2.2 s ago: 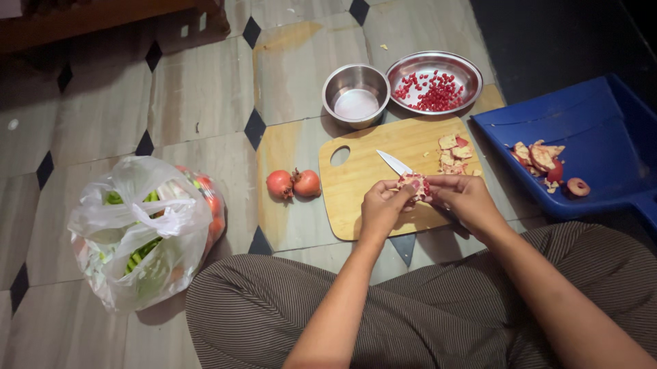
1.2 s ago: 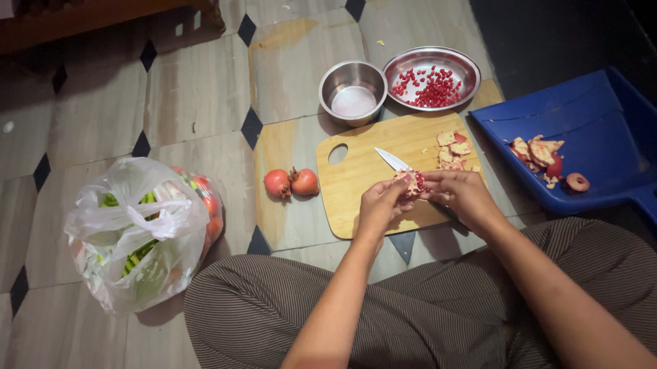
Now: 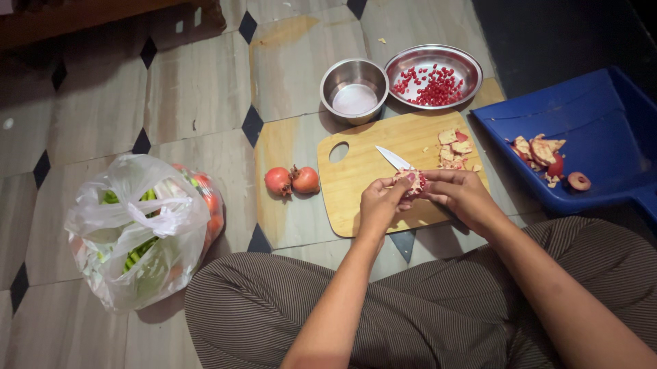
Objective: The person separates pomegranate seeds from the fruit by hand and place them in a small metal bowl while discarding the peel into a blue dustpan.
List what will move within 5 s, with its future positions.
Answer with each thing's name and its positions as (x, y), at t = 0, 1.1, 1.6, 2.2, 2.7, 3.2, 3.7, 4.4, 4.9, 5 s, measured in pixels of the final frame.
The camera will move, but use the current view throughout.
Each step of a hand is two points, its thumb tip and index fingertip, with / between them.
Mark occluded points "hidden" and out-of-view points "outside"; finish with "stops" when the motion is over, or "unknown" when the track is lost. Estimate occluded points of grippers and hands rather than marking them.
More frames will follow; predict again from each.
left hand: (408, 178)/(403, 181) (408, 178)/(401, 181) (406, 177)/(404, 181) (405, 178)/(403, 180) (391, 178)/(405, 183) (394, 177)/(406, 182) (404, 179)/(410, 186) (404, 180)/(410, 185) (415, 182)/(404, 182) (414, 183)/(404, 183)

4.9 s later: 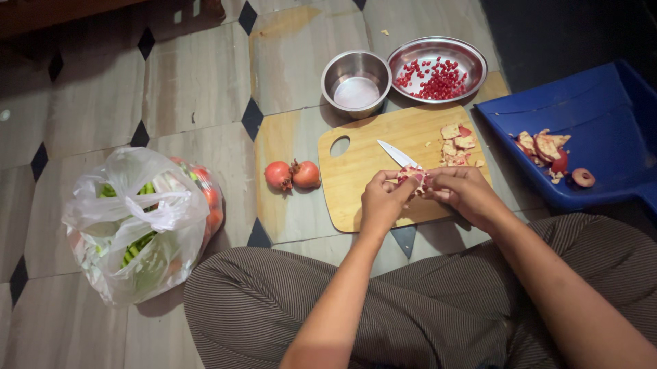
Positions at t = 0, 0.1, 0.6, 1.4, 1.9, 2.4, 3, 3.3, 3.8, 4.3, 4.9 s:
left hand: (416, 178)/(405, 177) (415, 179)/(405, 179) (419, 180)/(404, 180) (416, 179)/(405, 180) (419, 182)/(404, 180) (416, 176)/(405, 177) (397, 171)/(408, 175) (394, 173)/(407, 179) (407, 173)/(418, 173) (398, 170)/(415, 174) (411, 175)/(417, 171)

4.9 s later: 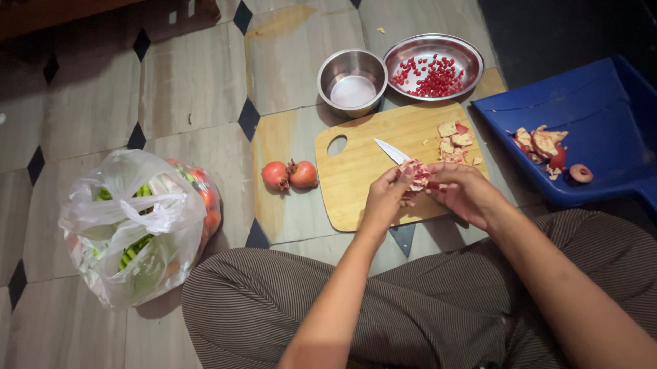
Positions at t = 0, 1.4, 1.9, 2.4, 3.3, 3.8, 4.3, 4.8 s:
peeled pomegranate piece: (414, 175) (404, 174) (406, 181) (406, 181) (407, 177) (402, 173) stops
left hand: (409, 173)/(415, 168) (393, 169)/(405, 178) (399, 170)/(408, 182) (400, 170)/(407, 181) (406, 172)/(400, 172) (391, 168)/(404, 173) stops
right hand: (436, 175)/(431, 170) (425, 181)/(417, 175) (424, 183)/(418, 180) (426, 181)/(419, 180) (430, 176)/(423, 176) (438, 176)/(430, 173) (443, 176)/(436, 170) (458, 165)/(453, 162)

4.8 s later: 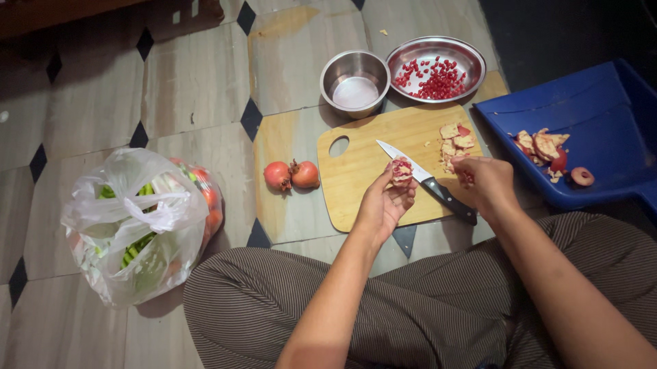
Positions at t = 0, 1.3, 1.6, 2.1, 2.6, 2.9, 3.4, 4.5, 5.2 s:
peeled pomegranate piece: (401, 171) (408, 178) stops
left hand: (388, 168)/(406, 174) (400, 174)/(398, 175) (407, 177)/(400, 175) (410, 177)/(401, 176) (411, 177)/(402, 177) (396, 171)/(401, 178) (402, 172)/(405, 175) (393, 168)/(402, 179) (408, 176)/(396, 176)
right hand: (459, 166)/(454, 163) (428, 182)/(422, 178) (432, 182)/(424, 179) (431, 179)/(424, 179) (431, 180)/(425, 180) (434, 178)/(424, 178) (432, 179)/(426, 178) stops

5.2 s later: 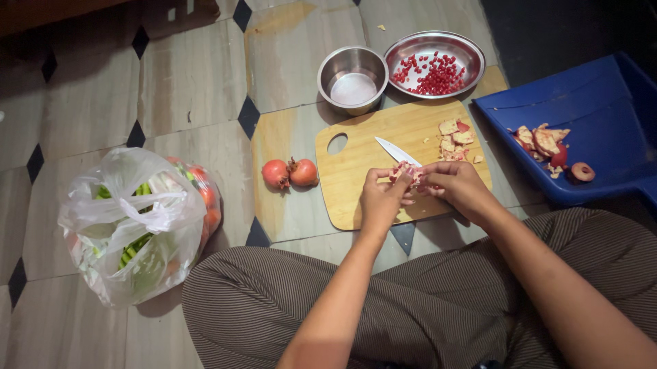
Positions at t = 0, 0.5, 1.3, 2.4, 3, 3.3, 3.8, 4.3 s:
left hand: (407, 173)/(395, 173) (412, 175)/(397, 175) (408, 174)/(395, 173) (405, 170)/(393, 172) (407, 171)/(395, 172) (411, 171)/(396, 170) (415, 171)/(400, 170) (421, 174)/(400, 172)

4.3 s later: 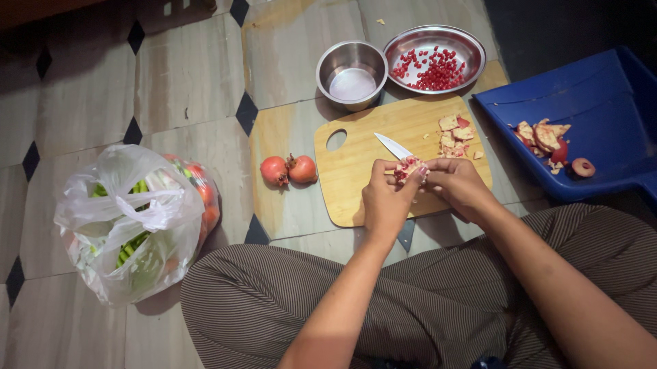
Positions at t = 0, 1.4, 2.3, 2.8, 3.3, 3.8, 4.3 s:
left hand: (421, 172)/(401, 170) (408, 171)/(393, 171) (402, 166)/(391, 172) (400, 166)/(391, 170) (387, 163)/(405, 176) (412, 168)/(402, 168) (397, 169)/(385, 158)
right hand: (424, 174)/(419, 173) (425, 175)/(420, 169) (434, 171)/(422, 170) (428, 173)/(420, 169) (444, 171)/(439, 173) (436, 166)/(418, 172) (431, 169)/(417, 173)

